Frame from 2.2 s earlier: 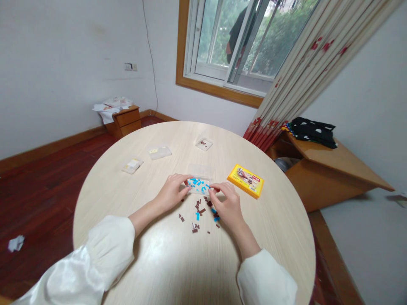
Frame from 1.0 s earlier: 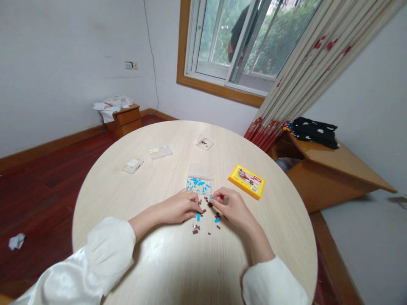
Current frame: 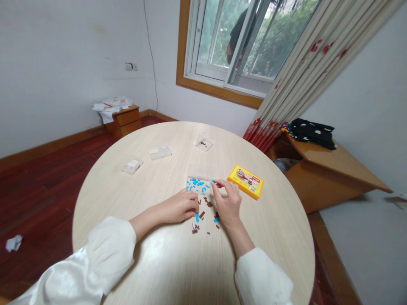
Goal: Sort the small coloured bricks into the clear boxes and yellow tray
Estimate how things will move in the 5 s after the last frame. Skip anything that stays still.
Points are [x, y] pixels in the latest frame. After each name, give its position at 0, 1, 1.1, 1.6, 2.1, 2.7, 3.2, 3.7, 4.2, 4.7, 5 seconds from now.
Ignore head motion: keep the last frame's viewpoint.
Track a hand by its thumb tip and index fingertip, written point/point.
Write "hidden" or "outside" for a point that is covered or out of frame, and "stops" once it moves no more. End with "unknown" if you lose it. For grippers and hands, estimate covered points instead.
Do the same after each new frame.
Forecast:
long blue brick: [197, 218] [197, 218] [197, 218] [197, 218] [197, 218] [197, 218] [197, 223] [204, 201] [208, 187] hidden hidden
left hand: [197, 214]/[198, 217] [198, 209]/[197, 216] [198, 207]/[196, 213] [197, 215]/[198, 220] [186, 178]/[189, 180] [192, 184]/[192, 165] [185, 178]/[188, 177] [184, 177]/[186, 179] stops
right hand: [214, 184]/[213, 183] [217, 184]/[218, 172] [217, 183]/[218, 173] [216, 184]/[217, 173] [216, 184]/[217, 174] [215, 185]/[214, 177] [197, 226]/[193, 219] [204, 204]/[204, 200] [210, 190]/[210, 187] [217, 182]/[221, 173] [220, 188]/[218, 189]

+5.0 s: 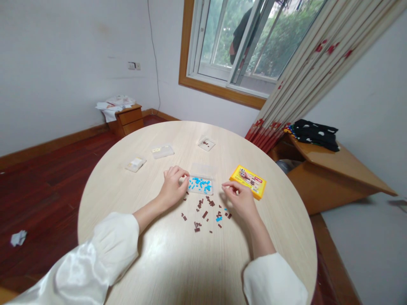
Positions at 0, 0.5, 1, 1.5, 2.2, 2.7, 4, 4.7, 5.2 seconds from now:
wide blue brick: [219, 219] [218, 219] [217, 200] hidden hidden hidden hidden hidden hidden
left hand: [187, 177]/[190, 179] [187, 178]/[189, 180] [187, 178]/[190, 180] [188, 178]/[190, 180] [190, 181]/[192, 182] [205, 202]/[205, 205] [212, 220]/[218, 222] [213, 217]/[213, 219] [214, 219]/[212, 221]
right hand: [223, 188]/[221, 188] [221, 221]/[215, 219] [217, 202]/[214, 201] [215, 186]/[216, 174] [229, 205]/[226, 207] [226, 203]/[224, 206] [228, 182]/[225, 174] stops

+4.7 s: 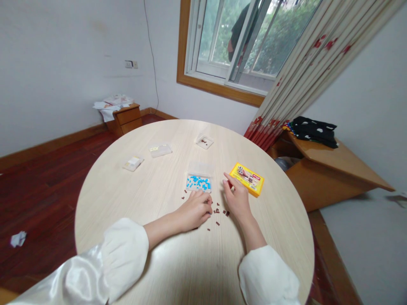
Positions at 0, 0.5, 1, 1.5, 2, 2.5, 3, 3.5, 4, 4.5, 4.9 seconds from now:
clear box of blue bricks: [199, 182] [199, 182] [199, 182] [199, 182] [200, 183] [198, 183] [196, 182] [195, 180] [160, 148] [155, 146] [158, 150]
left hand: [211, 215]/[211, 217] [211, 217]/[209, 219] [195, 179]/[197, 180] [194, 181]/[184, 152] [196, 193]/[192, 158] [197, 194]/[199, 182] [196, 193]/[197, 186] [193, 190]/[196, 179] [163, 155]/[156, 140] [157, 152]/[150, 137] [157, 154]/[155, 145]
right hand: [225, 181]/[222, 173] [223, 181]/[221, 173] [223, 181]/[220, 173] [208, 190]/[220, 166] [205, 190]/[216, 164] [204, 189]/[202, 179] [200, 193]/[199, 181] [202, 190]/[202, 173] [207, 187]/[212, 168] stops

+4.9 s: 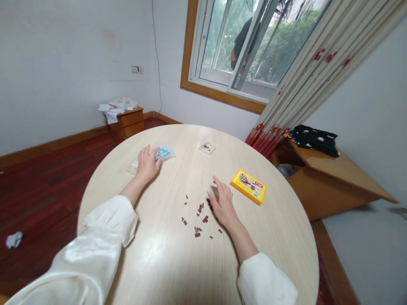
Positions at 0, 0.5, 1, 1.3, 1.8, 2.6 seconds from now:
clear box of brown bricks: [207, 147] [207, 147] [208, 147] [207, 149] [205, 164] [196, 187]
left hand: [160, 159]/[159, 149] [185, 169]/[187, 167] [206, 159]/[206, 148] [208, 157]/[204, 151] [201, 170]/[197, 169] [179, 194]/[181, 196]
right hand: [210, 192]/[213, 176] [222, 189]/[218, 185] [221, 188]/[218, 185] [221, 187]/[217, 185] [221, 188]/[217, 185] [227, 199]/[220, 202]

